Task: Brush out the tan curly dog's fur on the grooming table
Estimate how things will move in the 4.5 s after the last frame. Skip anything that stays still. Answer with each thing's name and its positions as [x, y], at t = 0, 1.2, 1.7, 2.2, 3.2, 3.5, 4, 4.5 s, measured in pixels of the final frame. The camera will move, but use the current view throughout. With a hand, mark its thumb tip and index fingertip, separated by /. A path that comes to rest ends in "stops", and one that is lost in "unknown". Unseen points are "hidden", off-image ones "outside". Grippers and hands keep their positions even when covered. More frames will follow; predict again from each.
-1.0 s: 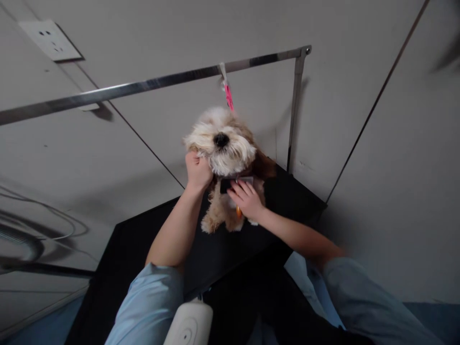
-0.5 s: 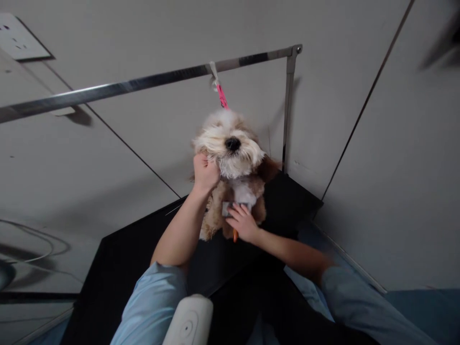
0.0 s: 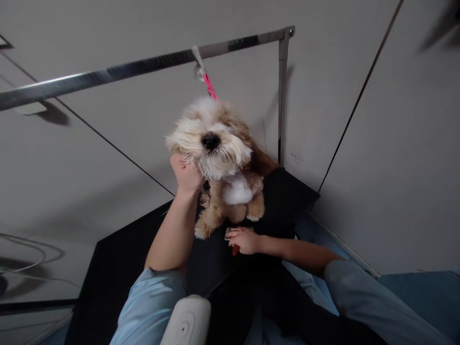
slicker brush with orange handle: [236, 240] [231, 202] [234, 207] [228, 232] [229, 196] [226, 195] [228, 200] [248, 213]
tan and white curly dog: [223, 168] [218, 166] hidden hidden [221, 163] [211, 163] [200, 164] [204, 165]
right hand: [232, 234]/[227, 234] [226, 217]/[220, 219] [226, 214]/[226, 214] [225, 228]/[222, 228] [225, 210]/[225, 212] [225, 212]/[225, 214] [228, 213]/[231, 213] [242, 217]/[244, 217]

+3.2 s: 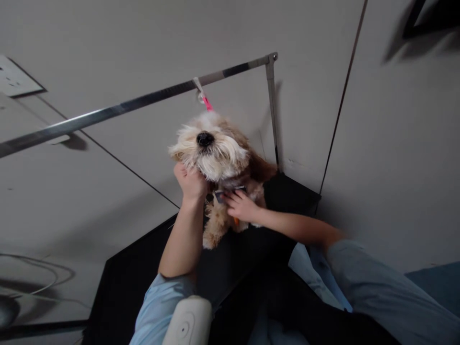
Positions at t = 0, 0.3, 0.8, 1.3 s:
slicker brush with orange handle: [233, 204] [230, 203] [232, 208] [252, 220]
tan and white curly dog: [223, 173] [215, 173] [204, 176] [208, 177]
left hand: [200, 156]/[202, 163] [177, 152]/[186, 154] [132, 157]/[141, 154] [138, 159]/[148, 162]
right hand: [230, 218]/[230, 220] [230, 220]/[230, 222] [233, 221]/[236, 221] [247, 224]/[249, 224]

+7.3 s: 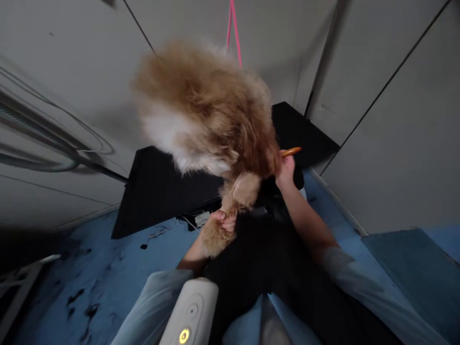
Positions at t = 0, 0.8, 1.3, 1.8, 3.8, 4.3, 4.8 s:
slicker brush with orange handle: [286, 153] [244, 191] [265, 172] [265, 135] [273, 148] [245, 150] [248, 180]
tan and white curly dog: [219, 134] [213, 123] [218, 112] [219, 119] [237, 108] [237, 118] [234, 109]
left hand: [226, 220]/[224, 221] [206, 237]/[218, 236] [216, 228]/[222, 225] [220, 229]/[226, 227] [249, 224]/[248, 217] [253, 219]/[250, 215] [235, 220]/[240, 221]
right hand: [274, 164]/[273, 163] [253, 178]/[255, 181] [262, 167]/[263, 169] [255, 145]/[258, 145] [253, 162]/[254, 161] [243, 157]/[245, 156] [254, 164]/[257, 164]

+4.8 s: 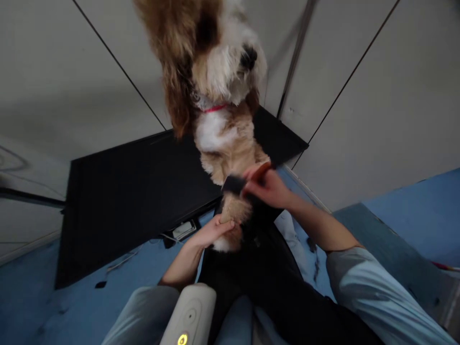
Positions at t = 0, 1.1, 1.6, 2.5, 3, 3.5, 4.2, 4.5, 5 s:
slicker brush with orange handle: [246, 182] [269, 162] [253, 156] [230, 174] [243, 165] [244, 157] [232, 178] [246, 163] [248, 169]
tan and white curly dog: [221, 110] hidden [201, 110] [196, 118] [192, 123] [185, 141] [206, 137] [204, 123] [205, 118]
right hand: [251, 166]/[253, 166] [259, 172]/[258, 173] [258, 163]/[257, 164] [246, 157]/[246, 158] [243, 158]/[242, 159] [236, 162]/[238, 163] [237, 175]/[238, 176] [241, 171]/[242, 171] [255, 167]/[256, 166]

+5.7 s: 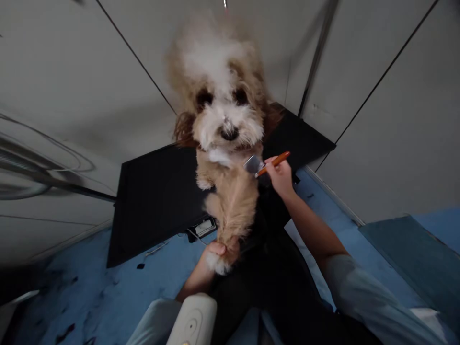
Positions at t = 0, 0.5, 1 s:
slicker brush with orange handle: [263, 167] [251, 207] [276, 169]
tan and white curly dog: [226, 137] [231, 140] [218, 122]
left hand: [225, 250]/[233, 246] [253, 243]/[257, 232] [252, 233]/[256, 229]
right hand: [258, 175]/[260, 175] [259, 190]/[260, 190] [263, 178]/[266, 176]

